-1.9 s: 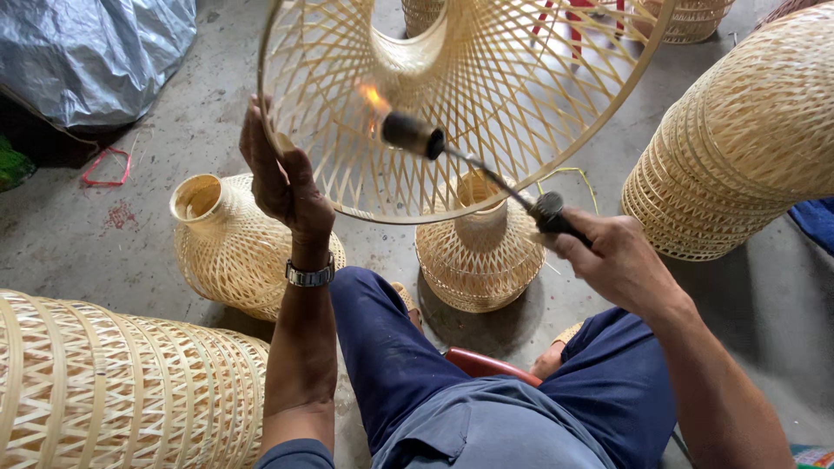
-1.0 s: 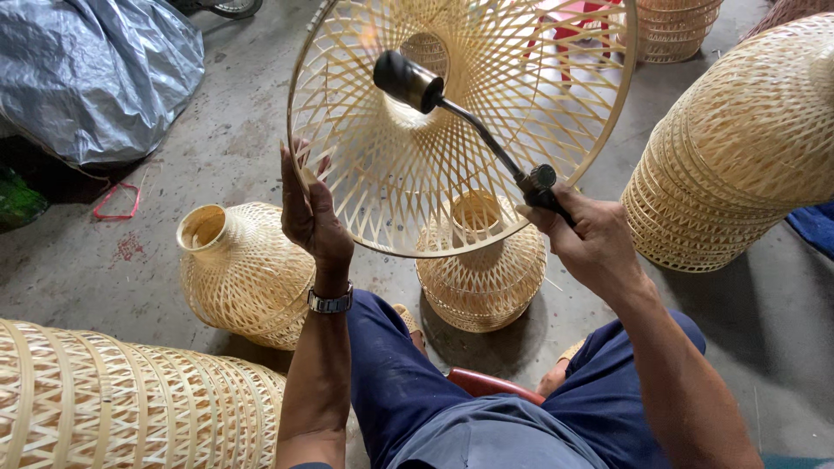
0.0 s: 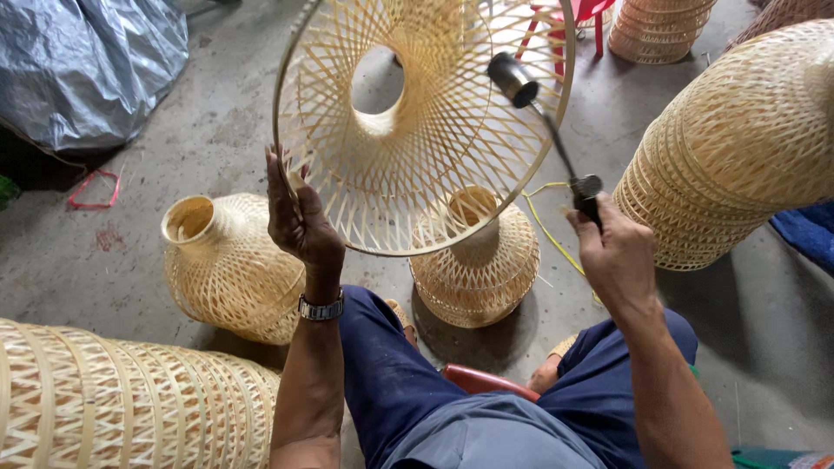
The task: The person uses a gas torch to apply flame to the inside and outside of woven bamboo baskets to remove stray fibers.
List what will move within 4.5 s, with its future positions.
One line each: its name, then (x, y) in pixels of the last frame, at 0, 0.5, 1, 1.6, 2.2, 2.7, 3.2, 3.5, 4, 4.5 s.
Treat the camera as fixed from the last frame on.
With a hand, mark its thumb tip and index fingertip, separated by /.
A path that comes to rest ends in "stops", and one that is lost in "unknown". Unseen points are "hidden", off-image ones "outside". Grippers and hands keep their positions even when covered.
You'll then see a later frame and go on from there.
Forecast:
gas torch: (554, 134) (561, 156) (513, 217) (481, 135) (481, 167) (482, 175) (482, 153) (499, 153) (476, 126) (536, 219)
woven bamboo basket: (417, 111) (402, 113) (380, 115) (429, 124) (441, 127) (444, 124) (450, 128) (444, 125) (450, 131) (425, 136)
left hand: (302, 186)/(268, 159) (300, 190)/(265, 163) (287, 193)/(251, 168) (329, 201)/(299, 174) (334, 202)/(309, 173) (328, 202)/(306, 175) (332, 200)/(308, 172) (328, 199)/(303, 170) (334, 199)/(309, 171) (322, 199)/(297, 169)
right hand: (571, 213)/(578, 205) (577, 231)/(590, 224) (550, 279)/(556, 267) (515, 195)/(526, 182) (516, 210)/(522, 202) (525, 217)/(521, 211) (527, 205)/(526, 197) (542, 205)/(544, 194) (527, 199)/(519, 185) (568, 268)/(577, 258)

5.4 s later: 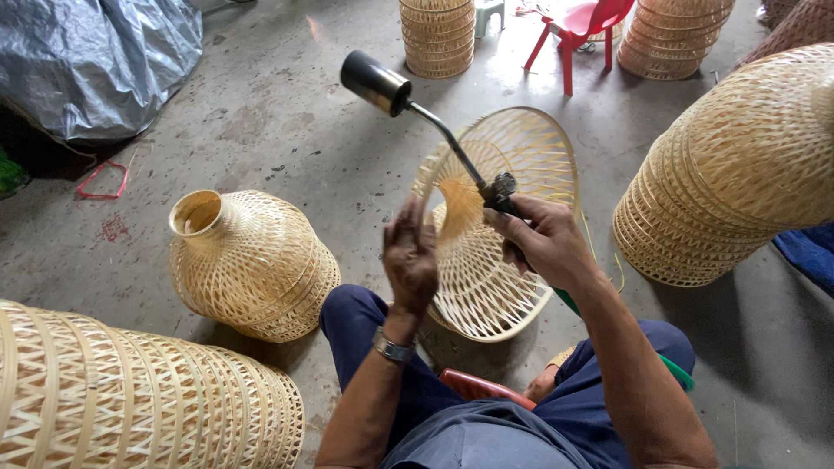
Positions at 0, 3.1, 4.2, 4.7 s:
gas torch: (447, 135) (605, 164) (556, 197) (510, 188)
woven bamboo basket: (495, 221) (231, 219) (239, 221) (239, 221)
left hand: (431, 223)/(421, 198) (267, 197)/(238, 174) (414, 248)/(416, 245) (418, 248)/(419, 246)
right hand: (494, 215)/(490, 223) (632, 237)/(633, 244) (587, 226)/(611, 234) (532, 209)/(558, 213)

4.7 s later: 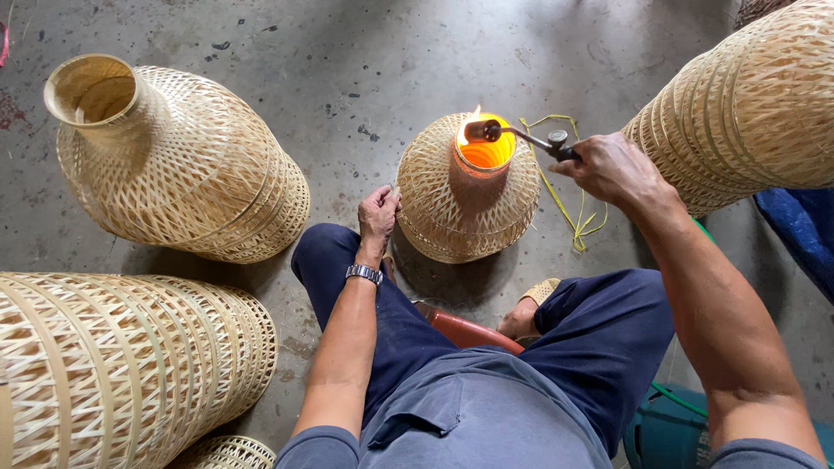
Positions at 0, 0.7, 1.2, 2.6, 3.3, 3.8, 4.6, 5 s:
gas torch: (528, 137) (553, 120) (521, 156) (463, 118) (619, 138) (617, 154) (643, 154) (655, 164)
woven bamboo basket: (469, 180) (469, 180) (469, 180) (469, 180) (469, 180) (462, 199) stops
left hand: (397, 191)/(398, 188) (398, 192)/(396, 185) (391, 190)/(396, 192) (394, 188)/(388, 180) (445, 201)/(442, 181) (478, 190)/(471, 177) (470, 180)/(466, 177) (471, 169)/(471, 169)
right hand: (553, 167)/(578, 173) (579, 152)/(604, 149) (553, 176)/(582, 181) (493, 119)/(527, 117) (651, 203)/(666, 195) (635, 217)/(651, 198) (656, 220)/(671, 208) (668, 236)/(680, 233)

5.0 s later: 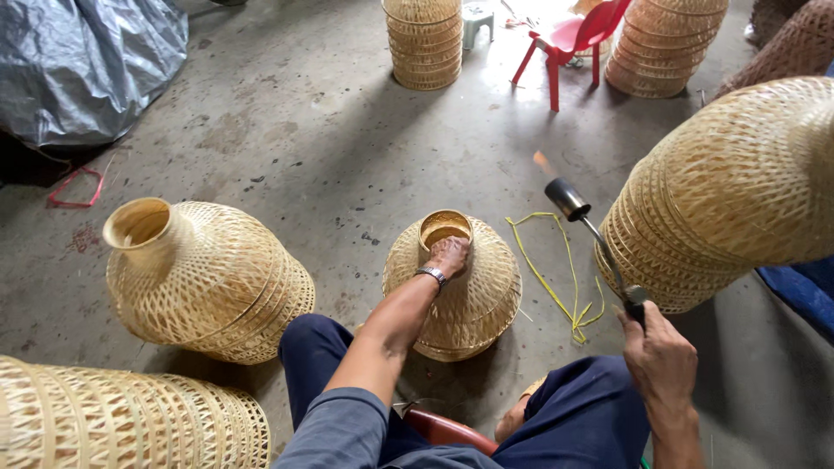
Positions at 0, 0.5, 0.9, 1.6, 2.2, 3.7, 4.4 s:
gas torch: (599, 242) (538, 261) (456, 296) (515, 267) (509, 274) (467, 296) (496, 276)
woven bamboo basket: (452, 278) (417, 173) (373, 149) (348, 151) (341, 146) (349, 164) (337, 148)
left hand: (459, 253)/(459, 253) (364, 183)/(368, 178) (299, 188)/(313, 180) (269, 199)/(276, 188) (254, 200)/(262, 187) (272, 215)/(282, 200) (266, 214)/(266, 199)
right hand: (623, 313)/(638, 309) (582, 336)/(590, 309) (510, 370)/(515, 337) (550, 349)/(555, 334) (543, 347)/(547, 334) (511, 365)/(515, 348) (532, 343)/(537, 329)

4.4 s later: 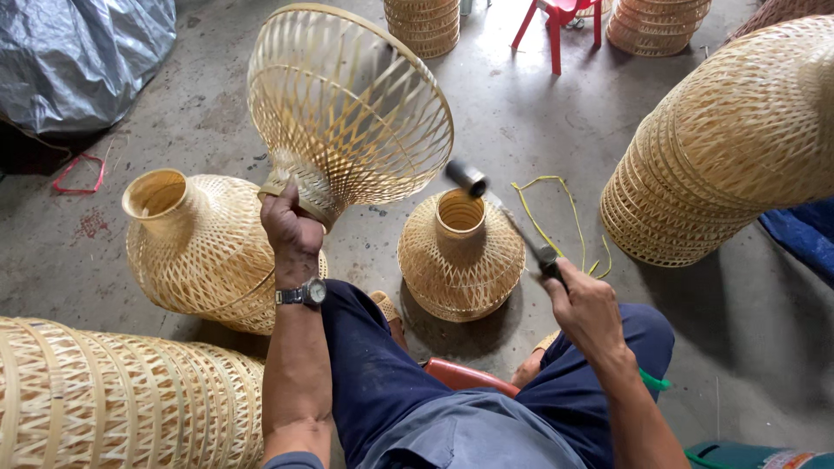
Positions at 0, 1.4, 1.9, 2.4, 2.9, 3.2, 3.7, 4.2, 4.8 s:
gas torch: (508, 219) (506, 208) (498, 215) (490, 218) (513, 203) (514, 198) (456, 237) (524, 194) (529, 191)
right hand: (546, 276)/(550, 265) (545, 272)/(547, 257) (540, 269)/(540, 253) (530, 273)/(534, 263) (546, 263)/(545, 247) (548, 264)/(549, 246) (514, 298)/(515, 268) (555, 261)/(562, 254) (561, 255)/(564, 242)

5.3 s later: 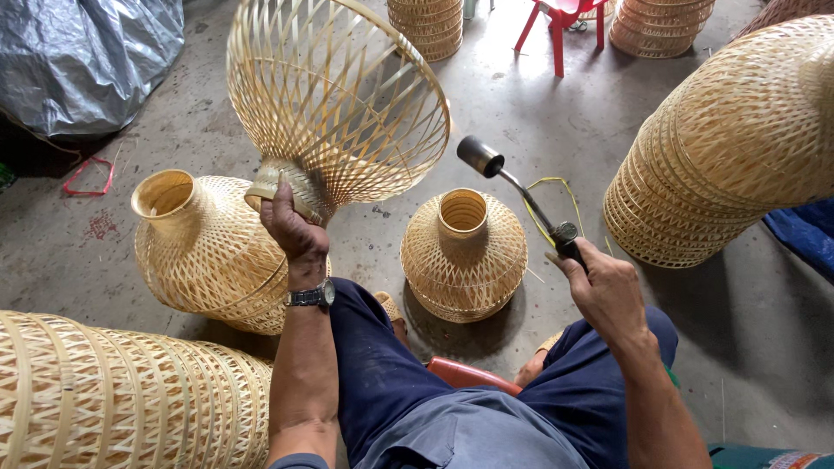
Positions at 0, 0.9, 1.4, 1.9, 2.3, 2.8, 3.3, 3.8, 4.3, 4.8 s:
gas torch: (525, 194) (457, 230) (520, 194) (479, 225) (510, 211) (518, 195) (535, 190) (545, 178) (545, 167) (517, 181)
woven bamboo basket: (335, 107) (344, 106) (342, 100) (348, 103) (351, 97) (353, 92) (345, 98) (347, 96) (350, 97) (355, 94)
left hand: (281, 185)/(277, 164) (289, 175)/(294, 159) (304, 175)/(289, 159) (304, 176)/(295, 158) (315, 176)/(307, 157) (343, 183)/(344, 186) (332, 188)/(331, 167) (329, 190)/(330, 174) (350, 193)/(351, 174) (360, 194)/(355, 189)
right hand: (562, 258)/(564, 244) (514, 288)/(511, 270) (552, 263)/(554, 255) (526, 282)/(529, 272) (554, 278)/(551, 257) (557, 271)/(557, 254) (586, 257)/(576, 240) (594, 253)/(580, 242) (588, 243)/(581, 236) (576, 247)/(565, 230)

